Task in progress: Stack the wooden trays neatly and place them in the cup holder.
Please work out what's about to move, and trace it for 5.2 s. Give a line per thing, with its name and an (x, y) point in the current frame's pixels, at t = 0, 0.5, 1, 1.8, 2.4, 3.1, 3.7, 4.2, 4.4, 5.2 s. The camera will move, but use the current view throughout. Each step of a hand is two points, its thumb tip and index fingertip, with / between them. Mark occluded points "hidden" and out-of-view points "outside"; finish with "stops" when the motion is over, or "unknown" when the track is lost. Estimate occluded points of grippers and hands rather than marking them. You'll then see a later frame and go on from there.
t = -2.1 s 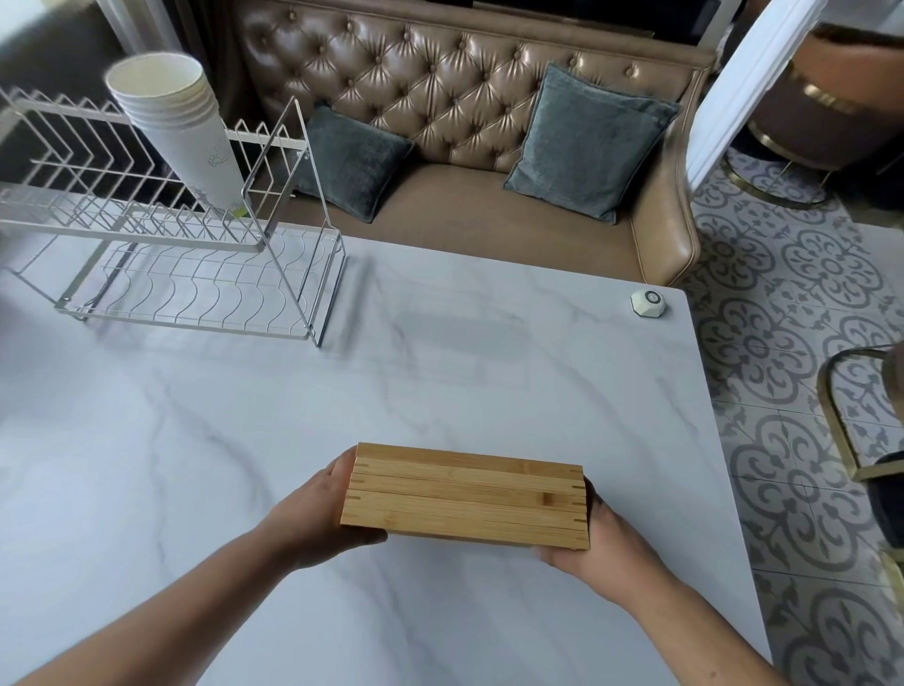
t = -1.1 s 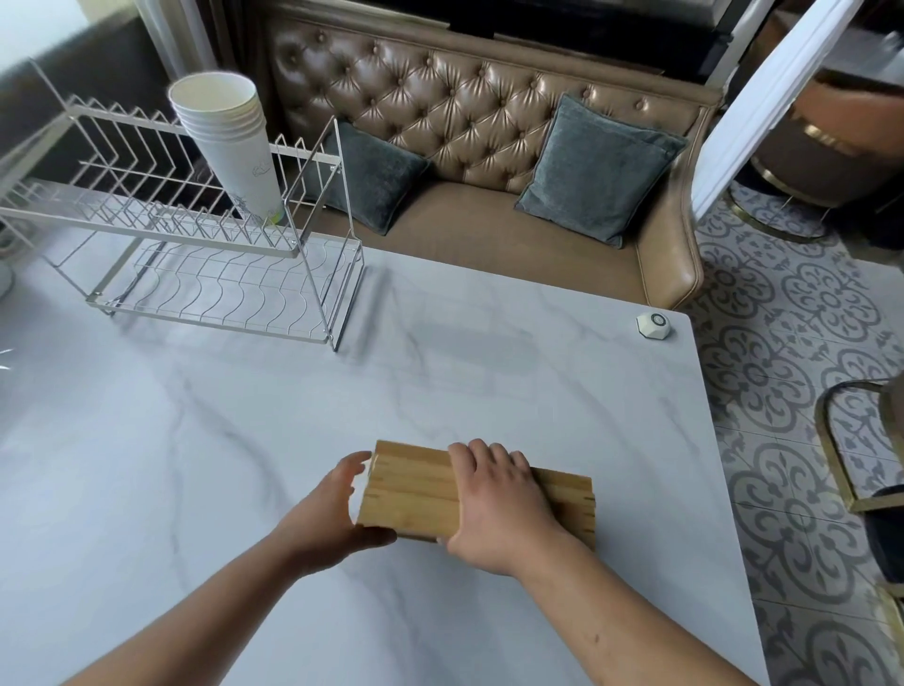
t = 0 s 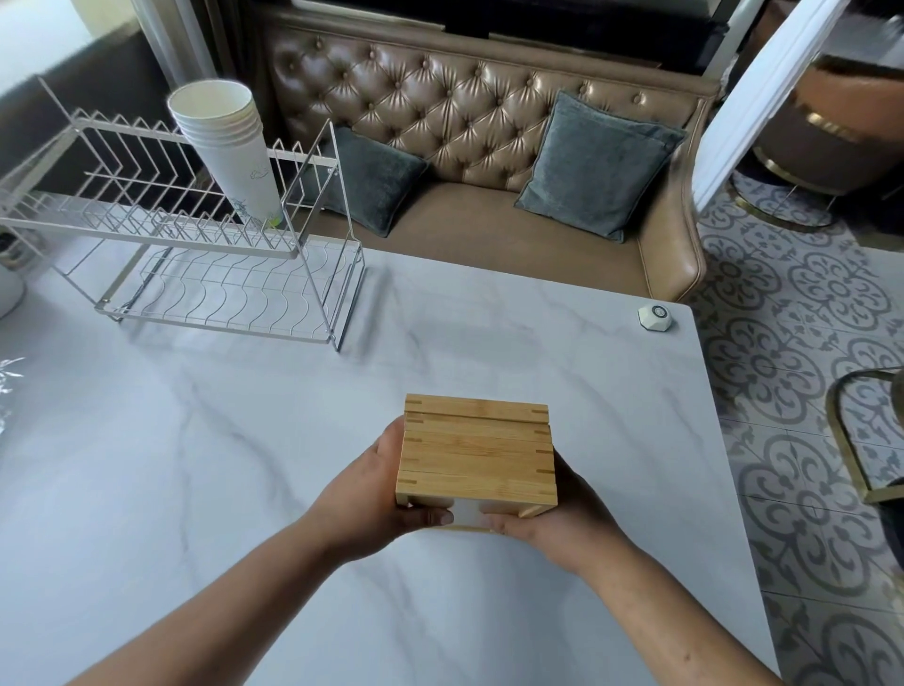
stack of wooden trays: (476, 457) (474, 457) (474, 460) (456, 502) (481, 501) (447, 510) (251, 429) (223, 329) (231, 289) (265, 289)
left hand: (448, 516)/(436, 427) (439, 513)/(440, 434) (439, 513)/(438, 433) (435, 487)/(442, 477) (476, 524)/(467, 515) (423, 534)/(427, 531) (183, 440)/(221, 447) (154, 337)/(194, 355) (159, 305)/(186, 326) (194, 297)/(209, 315)
right hand: (485, 528)/(499, 454) (484, 524)/(495, 461) (480, 519)/(494, 472) (471, 464)/(459, 467) (500, 537)/(486, 528) (452, 531)/(445, 528) (214, 443)/(249, 444) (182, 355)/(212, 363) (194, 317)/(218, 326) (244, 311)/(263, 325)

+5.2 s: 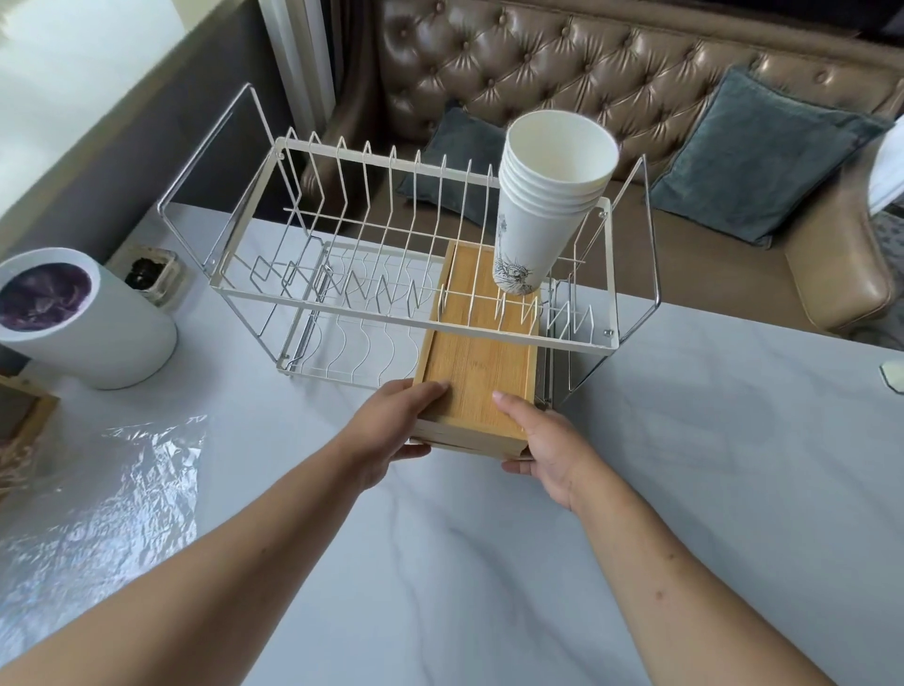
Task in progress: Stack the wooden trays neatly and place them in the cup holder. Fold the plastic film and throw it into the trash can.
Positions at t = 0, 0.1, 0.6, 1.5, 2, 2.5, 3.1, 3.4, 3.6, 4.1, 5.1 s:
clear plastic film: (96, 523) (96, 523) (96, 523) outside (63, 671) (369, 645) (721, 637) (880, 629) outside outside outside
left hand: (444, 383)/(443, 396) (440, 389)/(441, 395) (435, 392)/(440, 404) (158, 569)/(105, 547) (213, 668)/(186, 607) outside/(373, 614) (627, 665)/(618, 589) (733, 649)/(723, 578) (775, 640)/(763, 572) (773, 636)/(767, 570) (782, 645)/(771, 577)
right hand: (492, 395)/(494, 402) (492, 401)/(497, 406) (504, 412)/(502, 414) (269, 560)/(280, 488) (231, 600)/(218, 532) (456, 659)/(445, 589) (689, 659)/(690, 594) (798, 658)/(799, 597) (839, 653)/(842, 594) (831, 652)/(837, 587) (842, 651)/(839, 587)

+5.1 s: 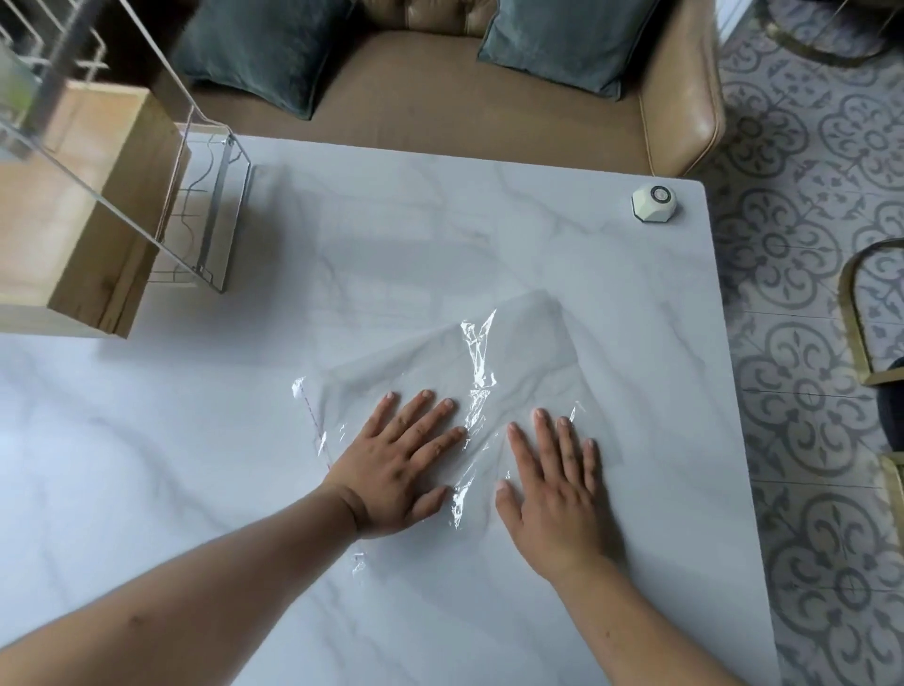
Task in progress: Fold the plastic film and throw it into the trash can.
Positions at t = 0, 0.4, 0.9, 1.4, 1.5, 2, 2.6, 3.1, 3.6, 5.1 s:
clear plastic film: (459, 431) (470, 465) (476, 490) (460, 506) (451, 495) (460, 477) (495, 398) (435, 376) (476, 452) (427, 558)
left hand: (446, 489)/(453, 427) (461, 479)/(438, 431) (403, 459)/(369, 472) (379, 459)/(394, 470) (349, 438)/(376, 457) (297, 430)/(297, 438) (309, 381)/(316, 400) (360, 349)/(343, 386) (368, 468)/(350, 398) (403, 497)/(412, 495)
right hand: (508, 486)/(521, 427) (534, 512)/(520, 472) (559, 500)/(565, 490) (565, 493)/(563, 485) (566, 484)/(559, 476) (638, 435)/(629, 431) (691, 424)/(679, 430) (510, 474)/(518, 422) (573, 467)/(558, 475) (520, 457)/(492, 371)

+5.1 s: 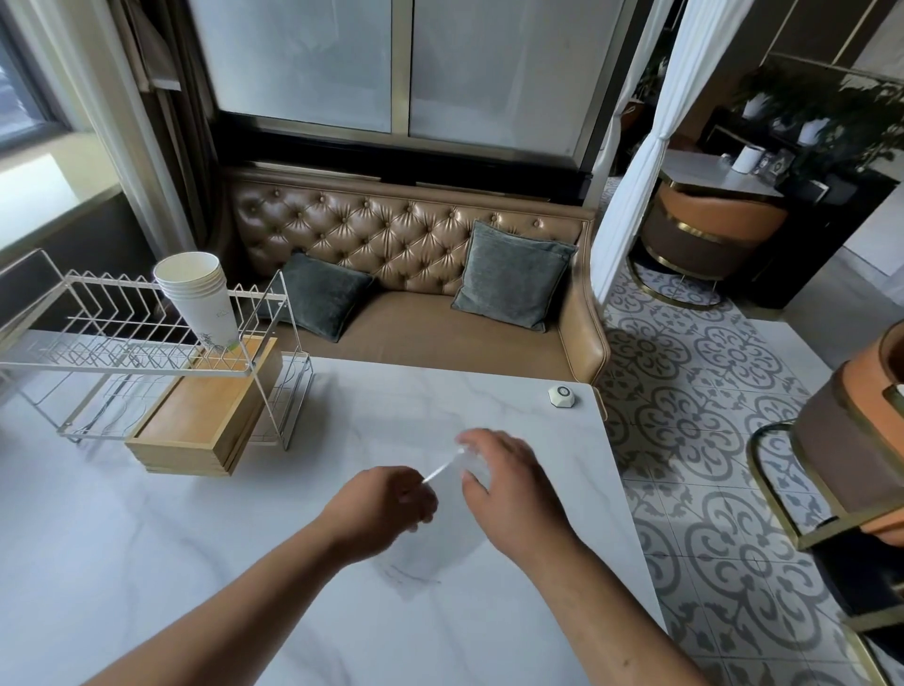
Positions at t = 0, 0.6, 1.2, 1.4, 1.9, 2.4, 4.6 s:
clear plastic film: (435, 523) (429, 487) (428, 522) (467, 562) (612, 616) (759, 668) hidden
left hand: (424, 505)/(427, 508) (408, 469)/(411, 476) (389, 481)/(406, 500) (447, 517)/(456, 508) (613, 578)/(623, 576) (623, 650)/(606, 594) (629, 552)/(613, 500)
right hand: (468, 471)/(458, 440) (455, 485)/(452, 484) (470, 521)/(467, 513) (527, 549)/(502, 546) (625, 618)/(631, 618) outside (607, 638)/(607, 646)

